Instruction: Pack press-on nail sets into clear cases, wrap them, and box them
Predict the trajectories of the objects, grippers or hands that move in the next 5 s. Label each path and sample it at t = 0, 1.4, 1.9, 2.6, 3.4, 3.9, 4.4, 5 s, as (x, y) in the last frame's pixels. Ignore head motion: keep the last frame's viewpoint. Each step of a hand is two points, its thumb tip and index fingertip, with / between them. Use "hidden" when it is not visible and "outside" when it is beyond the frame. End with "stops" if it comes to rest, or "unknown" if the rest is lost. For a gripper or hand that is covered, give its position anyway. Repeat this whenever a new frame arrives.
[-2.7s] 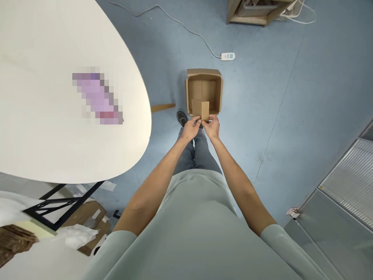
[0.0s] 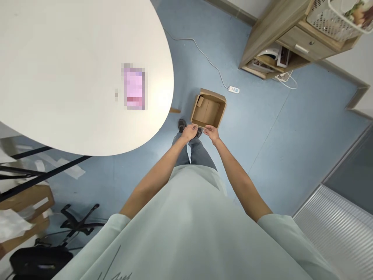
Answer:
left hand: (198, 128)/(201, 128) outside outside outside outside outside outside outside
right hand: (200, 127)/(205, 127) outside outside outside outside outside outside outside

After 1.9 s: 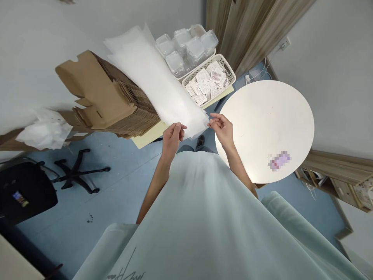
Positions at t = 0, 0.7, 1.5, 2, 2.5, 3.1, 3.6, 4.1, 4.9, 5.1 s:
white card of press-on nails: hidden hidden (196, 90) (209, 143) (197, 171) (171, 204) (193, 201) (229, 187) (239, 167) (236, 165)
left hand: (182, 119)/(186, 130) (203, 93)/(203, 85) (201, 91)/(199, 90) (205, 145)/(196, 146) (195, 175)/(186, 171) (163, 203)/(163, 201) (189, 203)/(188, 199) (229, 191)/(223, 188) (235, 163)/(228, 166) (232, 158)/(228, 160)
right hand: (209, 119)/(209, 116) (212, 110)/(214, 112) (222, 136)/(222, 135) (226, 159)/(221, 149) (205, 181)/(204, 165) (172, 210)/(180, 198) (197, 205)/(200, 197) (236, 186)/(232, 183) (250, 169)/(242, 167) (247, 170)/(240, 166)

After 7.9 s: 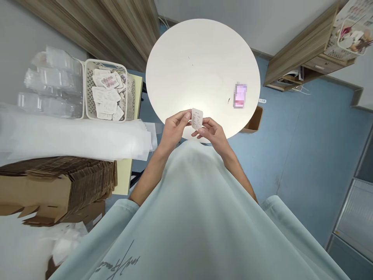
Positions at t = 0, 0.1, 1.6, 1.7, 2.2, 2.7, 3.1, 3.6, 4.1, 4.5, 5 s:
white card of press-on nails: (197, 119) (194, 119) (175, 114) (175, 114) (179, 115) (181, 119) (180, 120) (182, 119) (188, 117) (203, 123) (181, 125)
left hand: (193, 112)/(196, 114) (190, 113)/(192, 117) (165, 112)/(164, 104) (164, 112)/(163, 105) (166, 113)/(168, 115) (173, 124)/(168, 112) (173, 121)/(171, 122) (167, 114)/(173, 118) (183, 124)/(181, 118) (203, 132)/(205, 131) (174, 127)/(175, 125)
right hand: (195, 129)/(197, 124) (192, 130)/(194, 125) (175, 119)/(182, 122) (175, 118)/(183, 122) (183, 112)/(186, 117) (183, 114)/(188, 113) (182, 116)/(186, 115) (185, 118)/(189, 120) (193, 120)/(195, 116) (198, 120)/(198, 117) (182, 127)/(188, 128)

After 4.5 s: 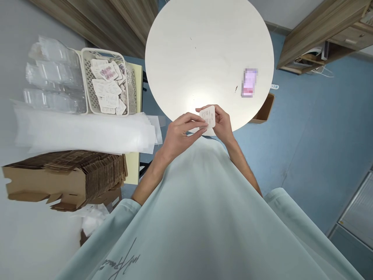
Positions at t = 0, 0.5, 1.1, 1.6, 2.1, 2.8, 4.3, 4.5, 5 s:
white card of press-on nails: (207, 117) (185, 118) (177, 110) stops
clear hinged plastic case: hidden hidden hidden hidden hidden hidden (168, 118) (177, 118) (183, 121)
left hand: (206, 129)/(209, 127) (177, 120)/(178, 117) (157, 119)/(158, 114) (112, 124)/(113, 119) (81, 121)/(73, 117) (55, 65)/(47, 69) (177, 137)/(154, 89) (184, 136)/(166, 91) (189, 137)/(180, 96)
right hand: (201, 115)/(201, 110) (185, 121)/(192, 121) (182, 120)/(183, 119) (135, 118)/(136, 115) (97, 117)/(100, 114) (97, 120)/(102, 118) (169, 135)/(164, 89) (178, 133)/(173, 90) (182, 136)/(179, 93)

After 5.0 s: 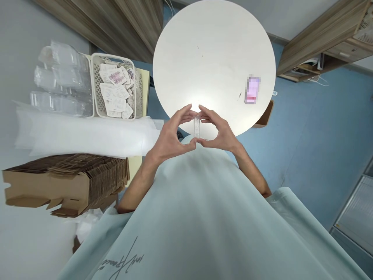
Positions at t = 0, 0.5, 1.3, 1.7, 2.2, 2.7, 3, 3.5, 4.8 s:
white card of press-on nails: (183, 115) (183, 115) (183, 115) (183, 115) (183, 115) (183, 115) (183, 115) (185, 115) (197, 117)
clear hinged plastic case: (197, 128) (190, 129) (191, 140) (189, 126) (184, 124) (169, 125) (152, 131) (139, 137) (189, 118)
left hand: (203, 144)/(195, 104) (196, 145)/(193, 111) (193, 151)/(191, 122) (172, 127)/(181, 116) (170, 120)/(180, 115) (159, 118)/(163, 112) (134, 124)/(141, 118) (121, 130)/(130, 125) (183, 114)/(186, 113)
right hand: (194, 142)/(194, 102) (189, 144)/(187, 111) (189, 154)/(189, 123) (190, 140)/(199, 112) (192, 145)/(197, 126) (186, 140)/(186, 133) (185, 116)/(187, 111) (188, 119)/(188, 111) (202, 118)/(203, 110)

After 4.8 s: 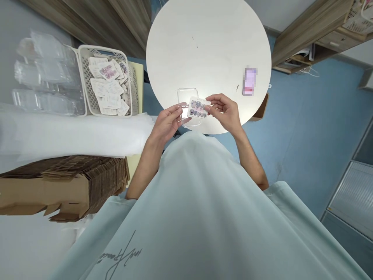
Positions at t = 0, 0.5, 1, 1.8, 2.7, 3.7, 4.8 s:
white card of press-on nails: (199, 108) (191, 119) (189, 122) (190, 128) (186, 124) (188, 118) (178, 112)
clear hinged plastic case: (190, 110) (190, 112) (188, 113) (191, 118) (186, 123) (189, 118) (178, 112)
left hand: (184, 106)/(187, 105) (183, 107)/(186, 104) (181, 109)/(185, 106) (183, 117)/(188, 112) (174, 107)/(185, 111) (181, 117)/(180, 110) (174, 117)/(173, 113)
right hand: (205, 107)/(204, 101) (194, 115)/(194, 110) (191, 120)/(192, 112) (202, 92)/(199, 103) (192, 130)/(191, 126) (191, 124)/(198, 129) (183, 116)/(183, 119)

